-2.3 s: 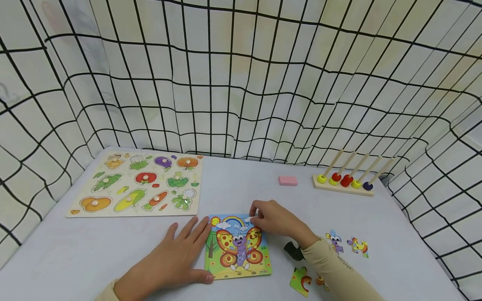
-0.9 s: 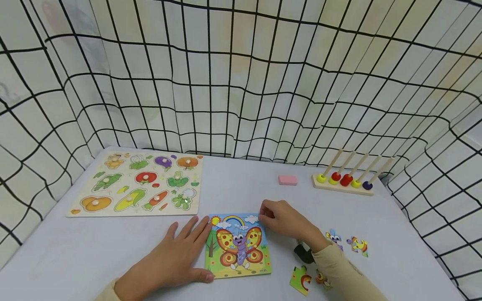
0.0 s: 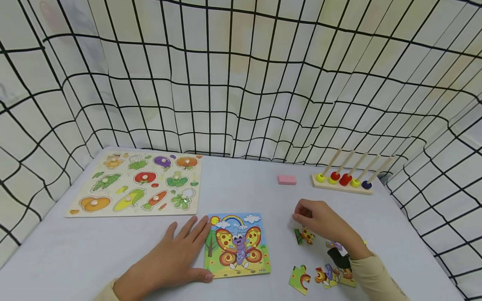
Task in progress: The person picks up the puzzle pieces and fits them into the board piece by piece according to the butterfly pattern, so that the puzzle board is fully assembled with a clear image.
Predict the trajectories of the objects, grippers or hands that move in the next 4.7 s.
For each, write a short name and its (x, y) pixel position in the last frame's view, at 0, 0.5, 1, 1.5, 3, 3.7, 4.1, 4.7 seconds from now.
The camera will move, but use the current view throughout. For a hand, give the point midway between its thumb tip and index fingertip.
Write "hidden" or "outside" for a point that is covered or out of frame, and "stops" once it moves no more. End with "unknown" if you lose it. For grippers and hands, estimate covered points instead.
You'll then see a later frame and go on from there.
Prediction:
right hand: (284, 216) (284, 223) (283, 230) (283, 232) (285, 234) (286, 235) (291, 233) (295, 230)

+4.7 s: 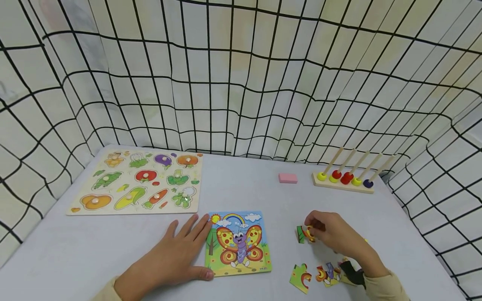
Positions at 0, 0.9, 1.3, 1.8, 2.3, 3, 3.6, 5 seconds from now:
puzzle piece with green tree and wing: (305, 234) (289, 229) (281, 229) (272, 228) (259, 227) (242, 230) (225, 235) (219, 239)
right hand: (296, 229) (281, 223) (274, 222) (264, 222) (251, 222) (236, 224) (225, 229) (217, 231)

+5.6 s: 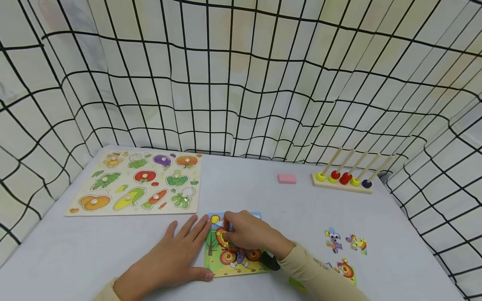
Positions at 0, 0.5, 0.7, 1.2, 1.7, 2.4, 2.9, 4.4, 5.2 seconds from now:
right hand: (215, 234) (215, 234) (215, 234) (221, 234) (236, 235) (266, 230) (288, 229) (322, 231) (316, 240)

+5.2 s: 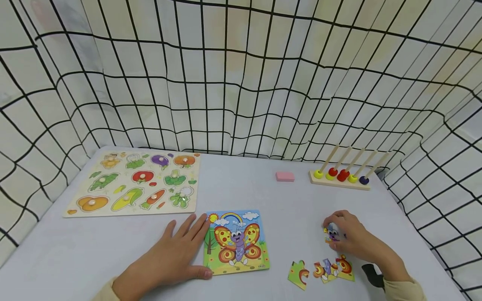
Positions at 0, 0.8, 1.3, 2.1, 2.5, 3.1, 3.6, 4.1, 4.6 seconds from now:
puzzle piece with purple butterfly face: (332, 234) (331, 234) (330, 234) (331, 233) (333, 234) (329, 234) (328, 234) (317, 234) (301, 234)
right hand: (314, 236) (316, 240) (317, 241) (313, 230) (314, 230) (317, 230) (318, 227) (307, 225) (291, 226)

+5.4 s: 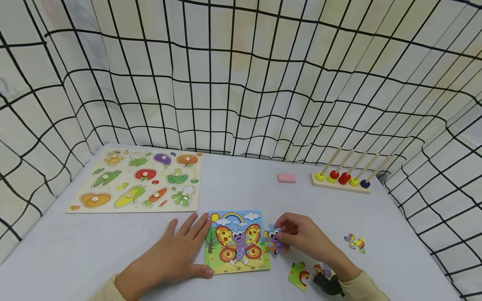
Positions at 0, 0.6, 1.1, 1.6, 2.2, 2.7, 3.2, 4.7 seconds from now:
puzzle piece with purple butterfly face: (275, 238) (254, 241) (243, 239) (238, 237) stops
right hand: (265, 232) (244, 235) (236, 230) (231, 226) (228, 228) (229, 229) (228, 231) (243, 233)

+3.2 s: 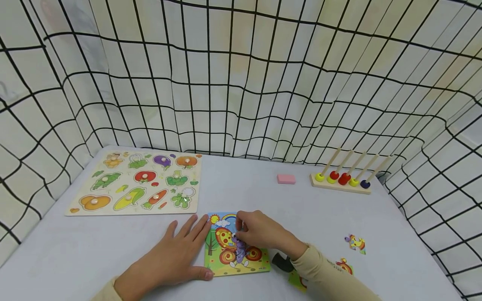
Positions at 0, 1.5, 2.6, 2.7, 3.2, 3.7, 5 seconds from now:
right hand: (228, 233) (243, 235) (288, 228) (293, 227) (313, 227) (329, 231) (336, 239)

